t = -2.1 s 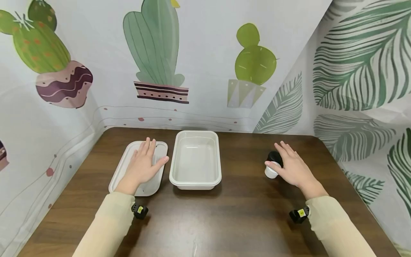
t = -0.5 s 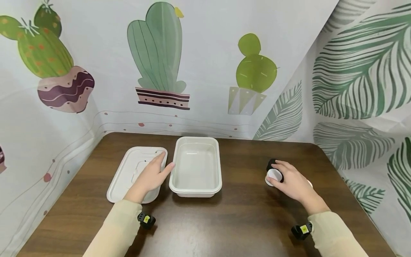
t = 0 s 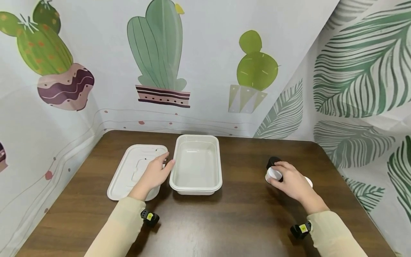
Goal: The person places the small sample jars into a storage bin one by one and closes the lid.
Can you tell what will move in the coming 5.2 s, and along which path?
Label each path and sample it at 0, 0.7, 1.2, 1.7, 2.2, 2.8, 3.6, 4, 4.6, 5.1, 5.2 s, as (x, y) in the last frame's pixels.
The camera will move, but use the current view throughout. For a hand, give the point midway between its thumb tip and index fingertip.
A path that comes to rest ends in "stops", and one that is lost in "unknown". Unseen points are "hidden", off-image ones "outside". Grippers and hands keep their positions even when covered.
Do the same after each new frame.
small white sample jar: (274, 175) (273, 175) (273, 177) (271, 176) (269, 173) (266, 169) (262, 165) (259, 164) (255, 161) stops
right hand: (272, 175) (273, 175) (272, 175) (269, 173) (267, 170) (264, 166) (260, 162) (256, 160) (252, 159) stops

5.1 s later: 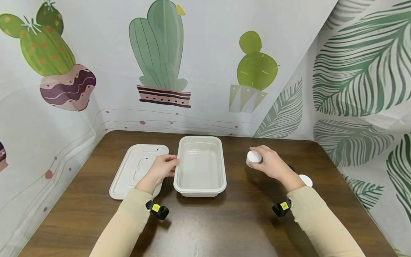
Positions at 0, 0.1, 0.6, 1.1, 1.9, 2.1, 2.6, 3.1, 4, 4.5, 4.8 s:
small white sample jar: (254, 158) (253, 158) (251, 158) (248, 156) (243, 156) (242, 155) (239, 154) (235, 153) (231, 152) (228, 151) (225, 151)
right hand: (250, 156) (250, 156) (248, 155) (245, 154) (239, 154) (239, 153) (236, 152) (232, 151) (227, 150) (224, 150) (221, 149)

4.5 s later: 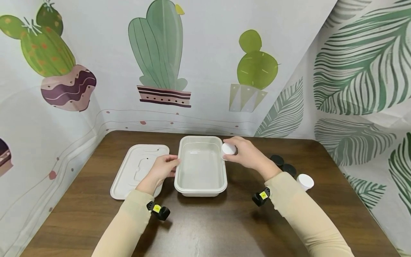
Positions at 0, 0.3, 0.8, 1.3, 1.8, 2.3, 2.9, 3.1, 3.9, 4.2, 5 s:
small white sample jar: (228, 151) (225, 150) (221, 150) (216, 152) (211, 154) (206, 156) (200, 158) (199, 159) (195, 163) (194, 160) (192, 159)
right hand: (224, 149) (221, 149) (217, 149) (212, 151) (207, 153) (201, 155) (197, 158) (195, 159) (191, 162) (190, 158) (189, 157)

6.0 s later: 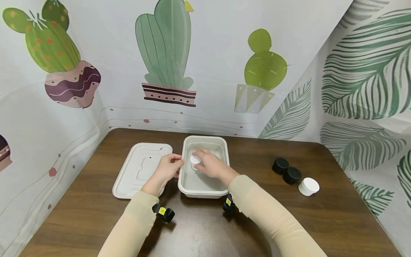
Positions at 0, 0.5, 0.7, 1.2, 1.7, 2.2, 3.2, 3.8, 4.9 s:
right hand: (194, 159) (196, 158) (195, 158) (196, 154) (196, 155) (198, 155) (208, 156) (213, 155) (223, 156)

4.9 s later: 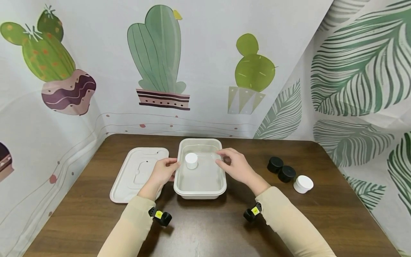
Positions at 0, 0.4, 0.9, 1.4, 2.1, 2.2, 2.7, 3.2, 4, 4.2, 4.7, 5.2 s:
right hand: (217, 157) (221, 158) (226, 159) (230, 160) (236, 162) (237, 162) (241, 163) (245, 163) (253, 163) (255, 163) (259, 162) (264, 161)

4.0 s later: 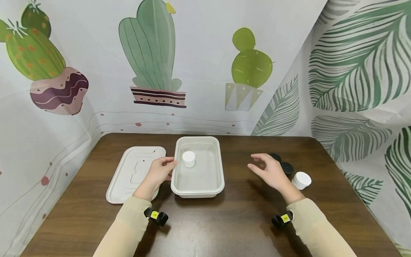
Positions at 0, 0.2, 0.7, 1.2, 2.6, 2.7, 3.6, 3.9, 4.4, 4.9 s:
right hand: (251, 161) (253, 161) (257, 160) (262, 159) (274, 155) (275, 155) (273, 155) stops

